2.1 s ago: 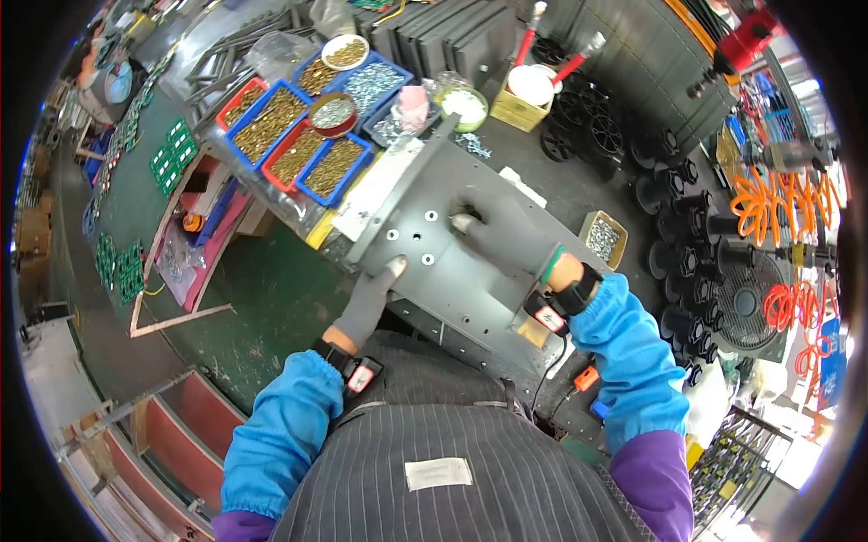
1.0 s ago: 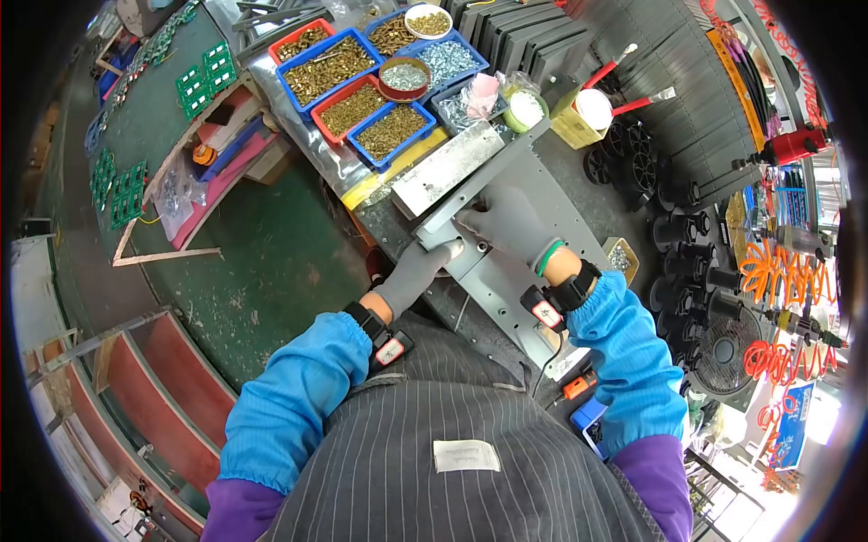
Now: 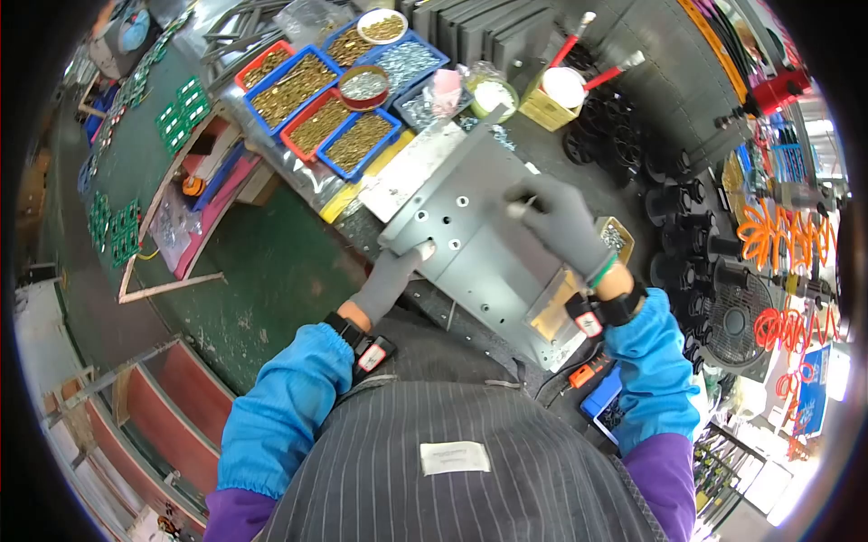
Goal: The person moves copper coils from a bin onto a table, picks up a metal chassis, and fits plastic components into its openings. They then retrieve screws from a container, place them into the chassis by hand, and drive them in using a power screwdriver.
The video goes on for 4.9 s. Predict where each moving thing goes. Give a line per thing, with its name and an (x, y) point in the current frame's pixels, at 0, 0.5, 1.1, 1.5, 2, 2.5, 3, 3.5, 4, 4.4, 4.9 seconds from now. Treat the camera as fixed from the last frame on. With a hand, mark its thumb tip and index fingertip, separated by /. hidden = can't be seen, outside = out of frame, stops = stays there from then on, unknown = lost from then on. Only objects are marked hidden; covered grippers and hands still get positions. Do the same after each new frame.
right hand: (516, 211)/(512, 199) (641, 250)/(637, 242) (616, 244)/(614, 237) (616, 242)/(614, 237) (614, 245)/(611, 238) (619, 248)/(615, 240) (610, 251)/(609, 243) (616, 250)/(612, 238) (618, 244)/(616, 236) (618, 249)/(614, 244) (636, 240)/(634, 231)

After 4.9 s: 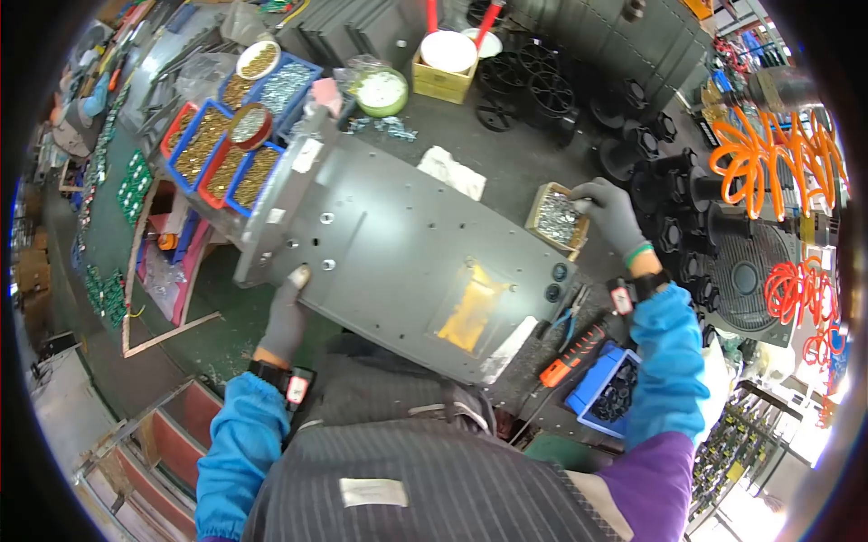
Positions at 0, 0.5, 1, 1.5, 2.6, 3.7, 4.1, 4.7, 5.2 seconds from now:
gray metal chassis: (404, 257) (378, 244) (371, 268) (371, 266) (368, 270) (372, 268) (369, 269) (366, 261) (371, 257)
right hand: (579, 206)/(575, 195) (335, 285)/(330, 276) (322, 217)/(328, 215) (307, 223)/(311, 206) (329, 232)/(308, 222) (305, 238)/(309, 223) (310, 238)/(316, 222) (367, 249)/(366, 232) (312, 276)/(312, 264)

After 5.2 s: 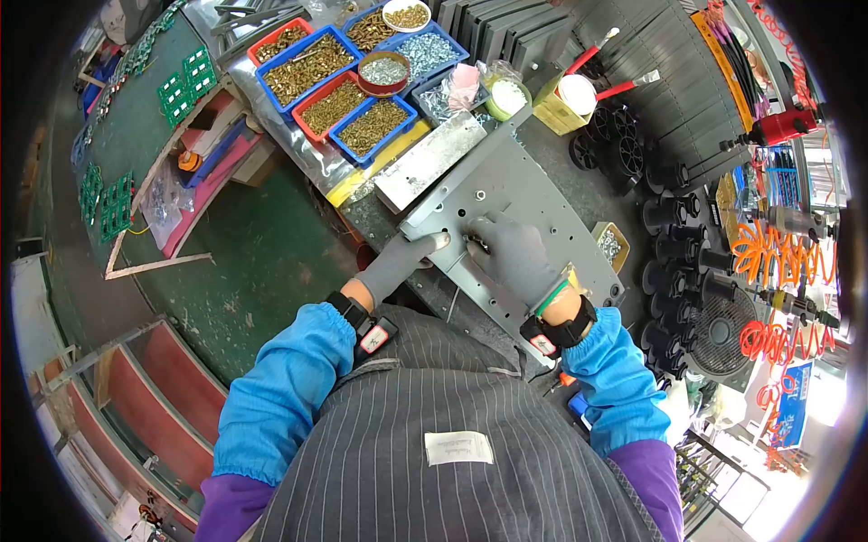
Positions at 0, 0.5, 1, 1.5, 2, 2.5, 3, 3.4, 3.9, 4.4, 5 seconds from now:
red pneumatic driver: (781, 127) (781, 127) (781, 127) (781, 127) (781, 127) (781, 127) (781, 127) (781, 127) (789, 125) (742, 164) (552, 188)
right hand: (474, 243)/(470, 232) (471, 247)/(471, 228) (483, 248)/(491, 236) (450, 222)/(455, 210) (444, 218)/(451, 212) (439, 214)/(455, 204) (441, 224)/(454, 212) (487, 214)/(497, 197) (761, 110)/(779, 124) (714, 135)/(720, 102) (503, 184)/(516, 155)

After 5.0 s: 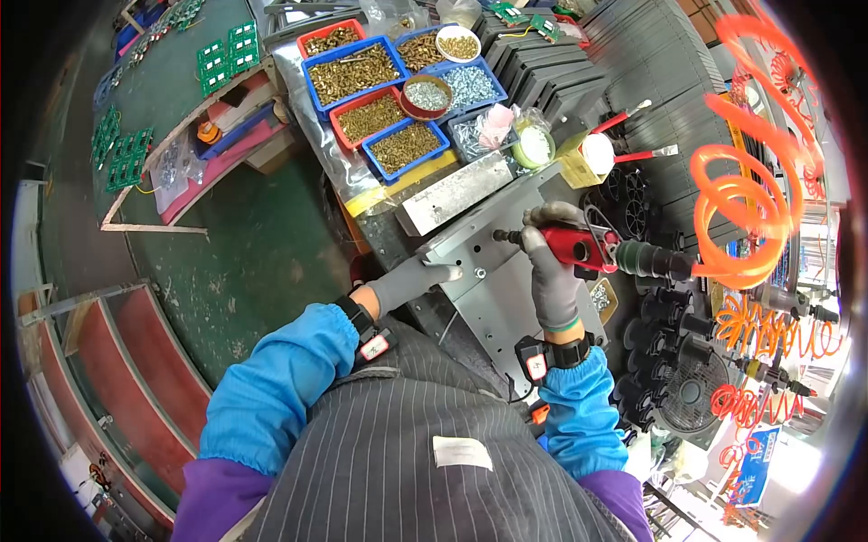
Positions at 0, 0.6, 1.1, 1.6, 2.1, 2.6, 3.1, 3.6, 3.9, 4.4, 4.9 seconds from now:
red pneumatic driver: (572, 247) (559, 232) (580, 270) (545, 300) (540, 293) (543, 287) (527, 256) (524, 252) (523, 253) (530, 247) (721, 262)
right hand: (529, 234)/(546, 210) (518, 222)/(530, 203) (534, 255)/(551, 228) (497, 285)/(508, 271) (495, 279)/(504, 267) (499, 275)/(520, 246) (476, 246)/(494, 218) (473, 240)/(485, 222) (471, 241)/(486, 219) (479, 236)/(495, 210) (716, 235)/(728, 213)

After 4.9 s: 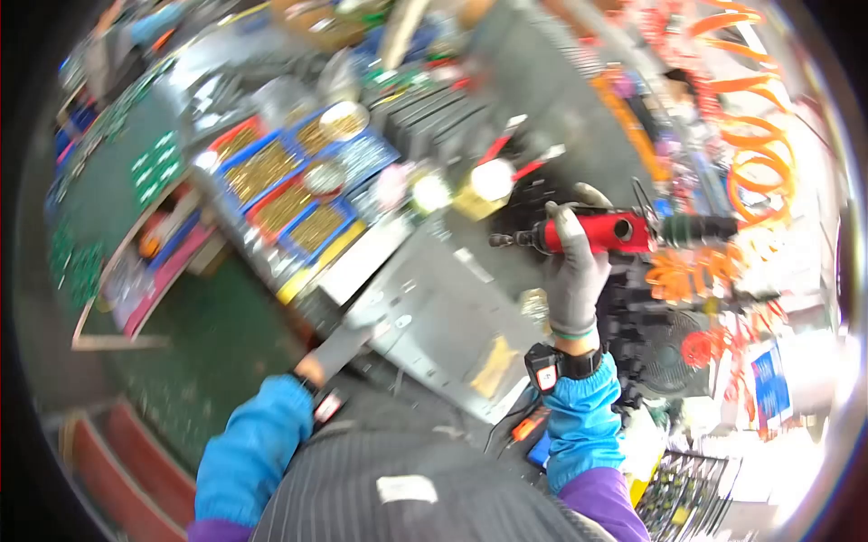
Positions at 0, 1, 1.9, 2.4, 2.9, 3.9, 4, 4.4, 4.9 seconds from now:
red pneumatic driver: (594, 233) (684, 183) stops
black and yellow power screwdriver: (728, 301) (728, 301) (728, 301) (728, 301) (729, 305) (634, 490) (631, 487) (636, 458) (641, 473)
left hand: (381, 326)/(382, 324) (380, 338)/(386, 336) (378, 329)/(385, 317) (327, 354)/(328, 342) (299, 207)/(302, 203) (383, 211)/(389, 211) (378, 213)/(388, 209) (377, 192)/(385, 197) (381, 185)/(387, 190)
right hand: (571, 213)/(585, 188) (569, 347)/(584, 339) (536, 373)/(547, 367) (669, 340)/(681, 333) (727, 290)/(729, 289) (622, 496)/(645, 477) (629, 488)/(648, 467) (632, 462)/(657, 432) (629, 469)/(661, 457)

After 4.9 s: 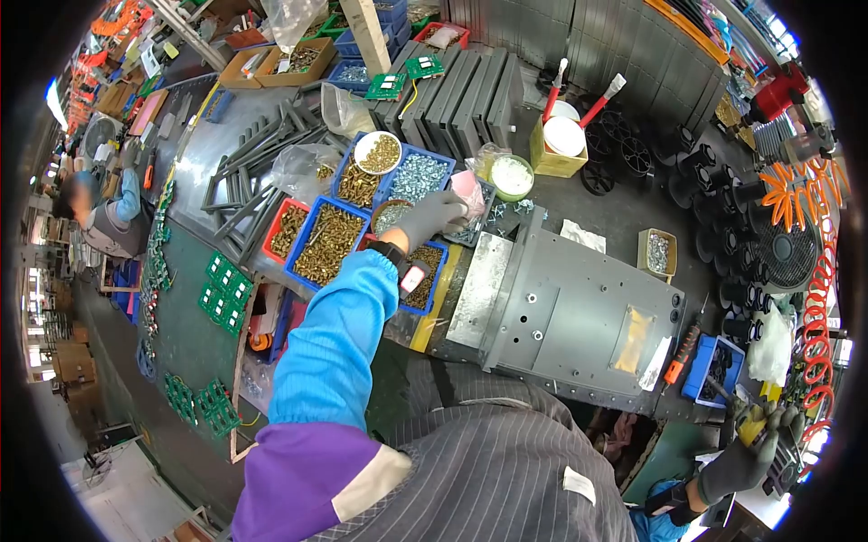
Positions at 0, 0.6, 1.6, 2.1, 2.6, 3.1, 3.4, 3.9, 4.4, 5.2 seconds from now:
black and yellow power screwdriver: (770, 440) (765, 457) (767, 451) (766, 456) (783, 426) (785, 421) (773, 414) (762, 405) (753, 397) (760, 395)
handful of silver screws: hidden hidden (458, 217) (457, 218) (442, 209) (493, 212) (592, 331) (597, 332) (593, 343) (583, 366)
left hand: (460, 205)/(468, 204) (472, 231)/(477, 219) (450, 209)/(461, 210) (449, 209)/(458, 210) (445, 204)/(452, 208) (503, 202)/(515, 214) (606, 342)/(606, 335) (615, 340)/(613, 338) (647, 367)/(647, 362) (433, 333)/(428, 330)
right hand: (762, 438)/(787, 421) (767, 458)/(786, 435) (772, 451)/(790, 424) (772, 455)/(793, 426) (786, 430)/(805, 399) (791, 420)/(802, 390) (773, 409)/(790, 378) (759, 402)/(775, 370) (751, 395)/(767, 361) (764, 384)/(777, 353)

